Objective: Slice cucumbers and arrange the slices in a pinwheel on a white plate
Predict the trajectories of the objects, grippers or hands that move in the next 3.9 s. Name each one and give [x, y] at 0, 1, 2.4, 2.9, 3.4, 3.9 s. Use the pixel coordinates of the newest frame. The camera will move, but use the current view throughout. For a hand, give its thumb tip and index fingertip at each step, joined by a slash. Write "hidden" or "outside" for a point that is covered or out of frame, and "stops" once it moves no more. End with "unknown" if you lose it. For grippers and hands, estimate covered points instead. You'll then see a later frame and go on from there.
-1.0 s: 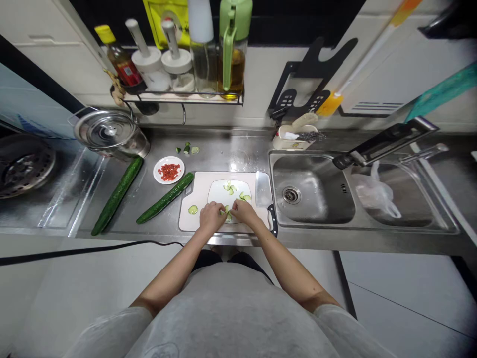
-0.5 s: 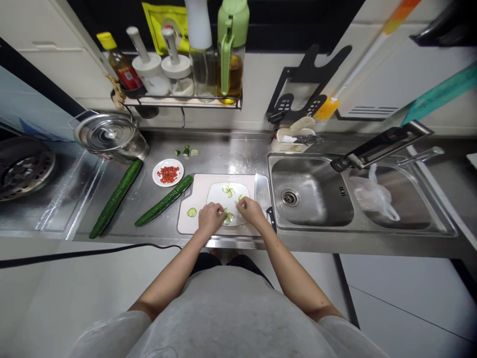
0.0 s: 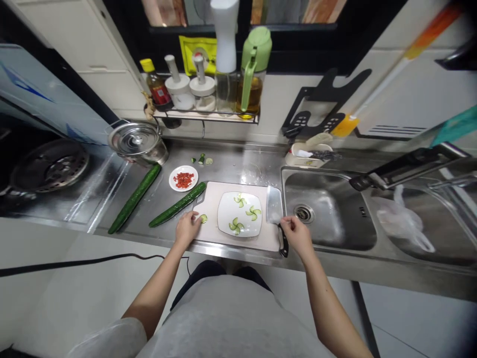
thin cucumber slices: [203, 219] [202, 218] [213, 219] [221, 213] [222, 208] [222, 205]
left hand: [200, 218]/[198, 214] [200, 219]/[201, 217] [214, 215]/[214, 216] [221, 208]/[222, 211] [224, 209]/[222, 203] [222, 208]/[222, 200]
right hand: [281, 220]/[282, 223] [266, 221]/[267, 223] [218, 216]/[217, 217] [226, 212]/[226, 215] stops

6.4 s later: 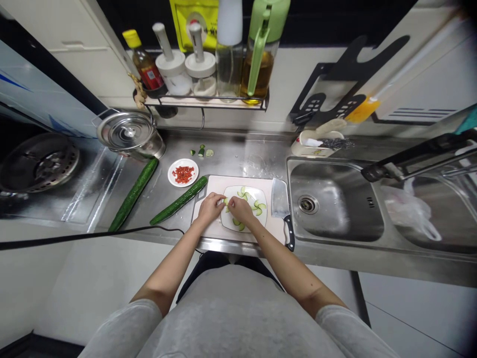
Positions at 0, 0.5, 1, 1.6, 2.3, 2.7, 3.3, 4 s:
thin cucumber slices: [226, 201] [228, 202] [228, 201] [225, 202] [205, 216] [206, 216] [219, 211] [225, 207]
left hand: [223, 203]/[226, 198] [225, 204]/[228, 197] [226, 204]/[228, 198] [227, 204]/[228, 198] [206, 219]/[201, 214] [207, 216]/[203, 213] [220, 213]/[215, 207] [225, 212]/[227, 202]
right hand: [230, 204]/[230, 206] [230, 205]/[233, 207] [230, 206]/[236, 207] [229, 202]/[233, 204] [264, 207]/[265, 212] [255, 212]/[256, 217] [222, 213]/[221, 215] [229, 210]/[230, 213]

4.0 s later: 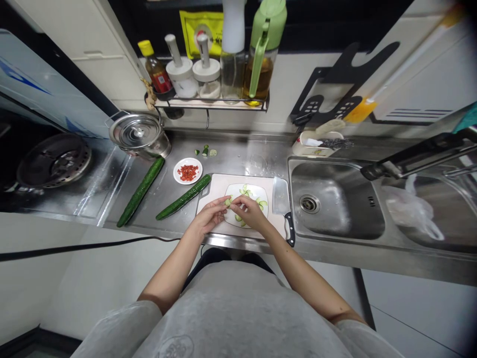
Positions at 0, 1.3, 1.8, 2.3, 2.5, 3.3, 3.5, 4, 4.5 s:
right hand: [232, 204]/[232, 208] [234, 200]/[237, 202] [235, 200]/[237, 201] [238, 203]/[240, 204] stops

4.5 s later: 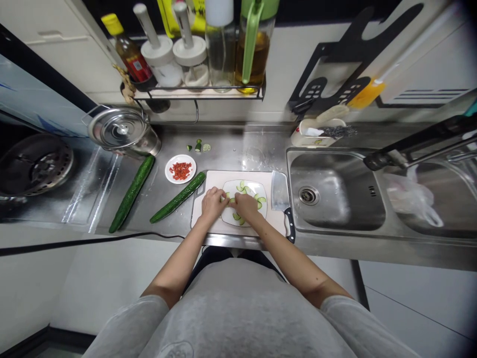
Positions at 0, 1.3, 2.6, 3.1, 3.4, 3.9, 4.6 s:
left hand: [227, 199]/[225, 198] [226, 202]/[227, 200] [227, 211]/[229, 206] [227, 210]/[229, 206] [228, 212]/[230, 206] [220, 207]/[219, 204] [230, 215]/[231, 207]
right hand: [230, 203]/[236, 202] [231, 203]/[235, 204] [231, 198]/[232, 199] [231, 197]/[232, 198] [232, 196]/[231, 198] [252, 190]/[249, 192] [240, 212]/[235, 208]

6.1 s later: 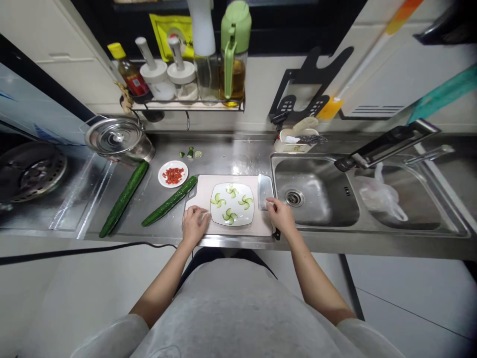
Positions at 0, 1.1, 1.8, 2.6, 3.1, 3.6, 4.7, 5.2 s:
red chili piece: hidden hidden [181, 170] [211, 176] [221, 180] [221, 183] [231, 188] [231, 188]
left hand: [207, 215]/[206, 212] [166, 180]/[167, 180] [181, 171]/[181, 172] [211, 175]/[211, 177] [221, 181]/[221, 181] [221, 182]/[220, 181] [231, 188]/[229, 186] [231, 189]/[229, 186]
right hand: [269, 204]/[266, 201] [254, 202]/[253, 200] [251, 205]/[249, 204] [226, 183]/[224, 185] [223, 181]/[224, 184] [239, 184]/[239, 187] [235, 188]/[236, 190] [234, 188]/[236, 189]

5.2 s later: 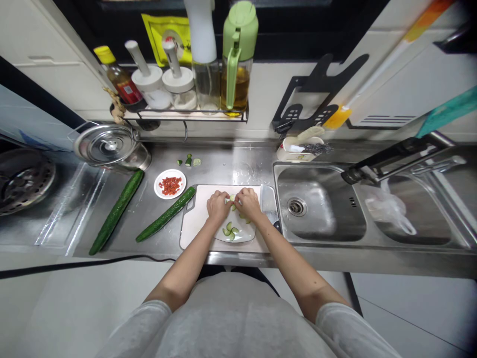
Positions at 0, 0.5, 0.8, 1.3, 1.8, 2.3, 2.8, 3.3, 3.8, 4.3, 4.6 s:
red chili piece: hidden hidden hidden hidden hidden hidden [168, 182] [219, 198] [239, 213] [241, 233] [236, 222]
left hand: [231, 201]/[229, 198] [231, 200]/[229, 198] [226, 197]/[224, 196] [219, 199]/[217, 197] [190, 192]/[188, 190] [167, 183]/[169, 182] [168, 182]/[169, 184] [216, 202]/[217, 203] [234, 214]/[236, 215] [240, 234]/[240, 235] [235, 222]/[234, 220]
right hand: [235, 200]/[236, 201] [237, 200]/[236, 201] [241, 201]/[238, 200] [251, 200]/[249, 200] [254, 208]/[252, 207] [255, 209]/[254, 207] [254, 210]/[253, 208] [245, 207]/[242, 208] [242, 213]/[242, 216] [245, 233]/[245, 236] [255, 217]/[254, 221]

